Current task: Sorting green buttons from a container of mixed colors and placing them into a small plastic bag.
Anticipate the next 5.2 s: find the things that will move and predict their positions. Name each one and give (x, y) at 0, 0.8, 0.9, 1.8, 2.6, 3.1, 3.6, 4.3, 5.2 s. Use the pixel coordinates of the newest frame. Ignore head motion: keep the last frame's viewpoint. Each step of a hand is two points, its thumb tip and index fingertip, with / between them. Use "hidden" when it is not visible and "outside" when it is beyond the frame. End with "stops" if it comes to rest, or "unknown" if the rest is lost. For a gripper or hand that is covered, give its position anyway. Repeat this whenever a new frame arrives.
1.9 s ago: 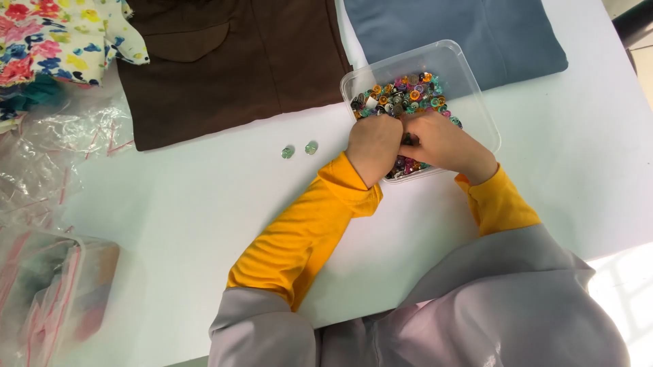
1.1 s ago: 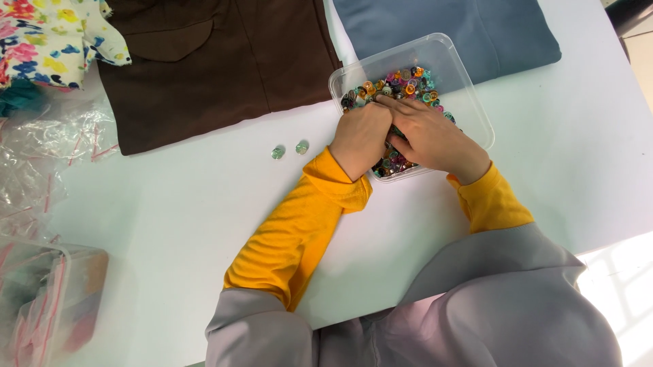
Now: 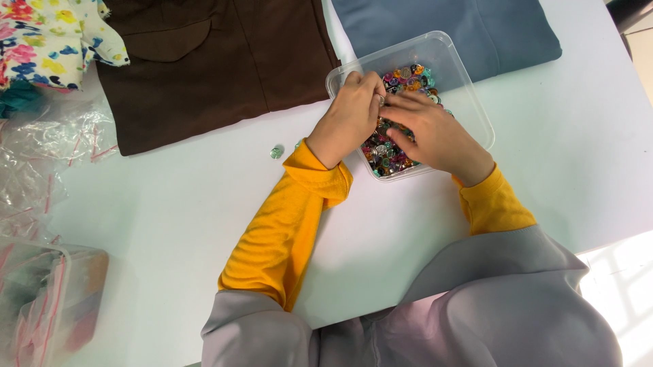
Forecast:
pale green shiny button: (380, 99) (381, 94) (380, 94) (377, 94) (379, 88) (273, 134) (224, 165) stops
pale green shiny button: hidden hidden hidden (384, 110) (393, 108) (342, 168) (245, 156) (252, 155) (254, 157)
left hand: (373, 94)/(382, 96) (377, 88)/(381, 93) (375, 88)/(379, 92) (374, 90)/(379, 91) (375, 87)/(378, 84) (272, 133)/(267, 124) (221, 164)/(226, 161) (227, 166)/(223, 154) (226, 174)/(222, 155)
right hand: (392, 128)/(377, 111) (390, 95)/(394, 102) (392, 99)/(400, 109) (388, 112)/(383, 86) (389, 107)/(386, 102) (336, 170)/(328, 162) (237, 155)/(235, 161) (244, 163)/(239, 153) (246, 165)/(243, 160)

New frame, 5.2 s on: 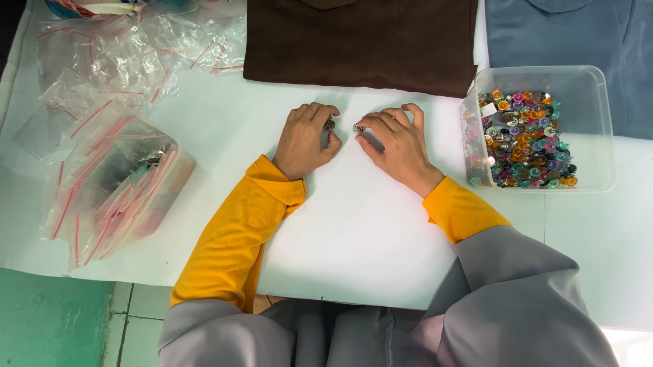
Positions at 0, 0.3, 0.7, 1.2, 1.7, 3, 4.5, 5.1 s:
left hand: (331, 134)/(337, 116) (336, 135)/(338, 107) (454, 149)/(474, 124) (478, 142)/(491, 113) (498, 114)/(496, 117) (484, 133)/(501, 128) (493, 138)/(495, 146) (499, 138)/(492, 141)
right hand: (359, 133)/(360, 127) (361, 144)/(366, 129) (467, 162)/(468, 155) (503, 167)/(515, 118) (527, 146)/(527, 131) (515, 154)/(511, 146) (539, 146)/(528, 134) (516, 155)/(509, 154)

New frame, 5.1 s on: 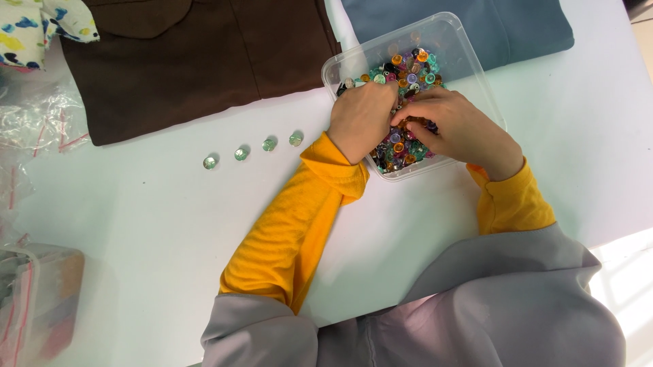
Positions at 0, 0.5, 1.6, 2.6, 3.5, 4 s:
pale green shiny button: hidden hidden hidden (371, 103) (255, 185) (272, 158)
pale green shiny button: hidden hidden hidden (417, 81) (291, 166) (297, 160)
left hand: (391, 108)/(384, 114) (395, 96)/(402, 98) (394, 76)/(394, 78) (362, 102)/(371, 99) (253, 195)/(251, 183) (270, 166)/(267, 160)
right hand: (407, 125)/(400, 126) (420, 110)/(408, 105) (404, 104)/(394, 97) (425, 77)/(416, 79) (292, 164)/(289, 159) (298, 158)/(293, 157)

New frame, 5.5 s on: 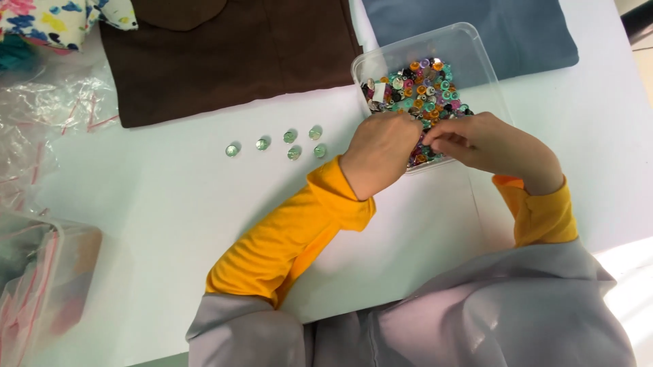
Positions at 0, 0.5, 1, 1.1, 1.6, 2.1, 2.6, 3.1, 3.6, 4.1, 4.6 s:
left hand: (392, 140)/(405, 147) (397, 122)/(394, 135) (394, 87)/(409, 90) (398, 86)/(408, 87) (401, 94)/(406, 91) (400, 96)/(406, 92) (383, 99)/(398, 99) (386, 99)/(400, 97) (393, 101)/(398, 102) (395, 99)/(403, 98) (395, 101)/(403, 99)
right hand: (438, 146)/(430, 148) (410, 162)/(407, 122) (441, 106)/(429, 84) (441, 112)/(425, 106) (422, 138)/(422, 140) (435, 114)/(428, 114) (438, 114)/(434, 106) (433, 111)/(435, 99) (423, 123)/(424, 120) (443, 99)/(455, 125) (415, 128)/(414, 120)

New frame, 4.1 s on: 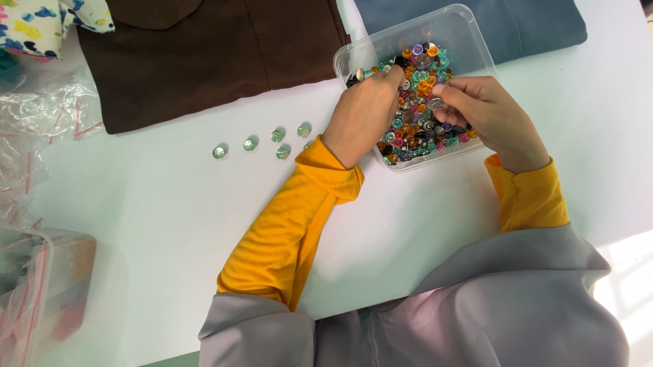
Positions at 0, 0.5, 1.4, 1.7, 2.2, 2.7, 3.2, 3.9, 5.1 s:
pale green shiny button: hidden hidden (230, 150) (233, 181) (234, 173) stops
pale green shiny button: hidden (403, 117) (284, 163) (247, 171) (251, 169) (245, 169) (254, 167) (263, 164) (254, 170)
left hand: (386, 89)/(394, 88) (386, 91)/(394, 89) (224, 153)/(233, 145) (223, 187)/(222, 177) (222, 176)/(222, 172) (195, 170)/(191, 163) (232, 166)/(251, 169) (259, 170)/(257, 173) (250, 178)/(243, 164)
right hand: (435, 88)/(450, 115) (407, 120)/(405, 111) (298, 158)/(281, 156) (262, 161)/(258, 166) (263, 160)/(260, 162) (333, 124)/(331, 118) (333, 163)/(332, 154) (287, 163)/(284, 153) (302, 162)/(298, 148)

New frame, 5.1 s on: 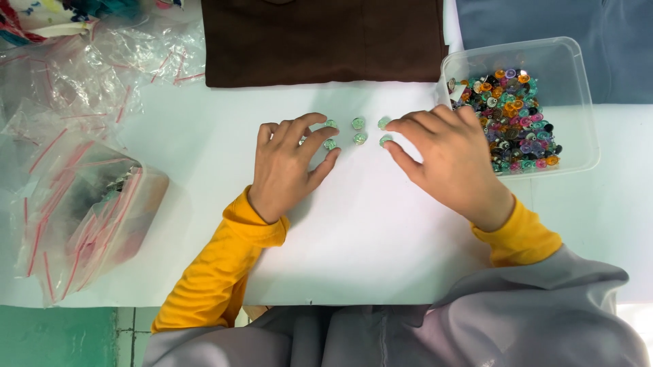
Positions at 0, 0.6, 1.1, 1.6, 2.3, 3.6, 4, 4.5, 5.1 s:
left hand: (335, 147)/(335, 131) (463, 142)/(482, 119) (460, 126)/(468, 122) (469, 117)/(499, 111) (474, 125)/(491, 108) (480, 117)/(490, 119) (472, 116)/(494, 112) (471, 115)/(487, 115) (474, 102)/(497, 91)
right hand: (390, 142)/(390, 128) (502, 153)/(504, 104) (497, 138)/(504, 120) (537, 109)/(533, 99) (538, 119)/(521, 94) (509, 135)/(498, 125) (526, 124)/(508, 119) (538, 113)/(520, 108) (508, 119)/(491, 104)

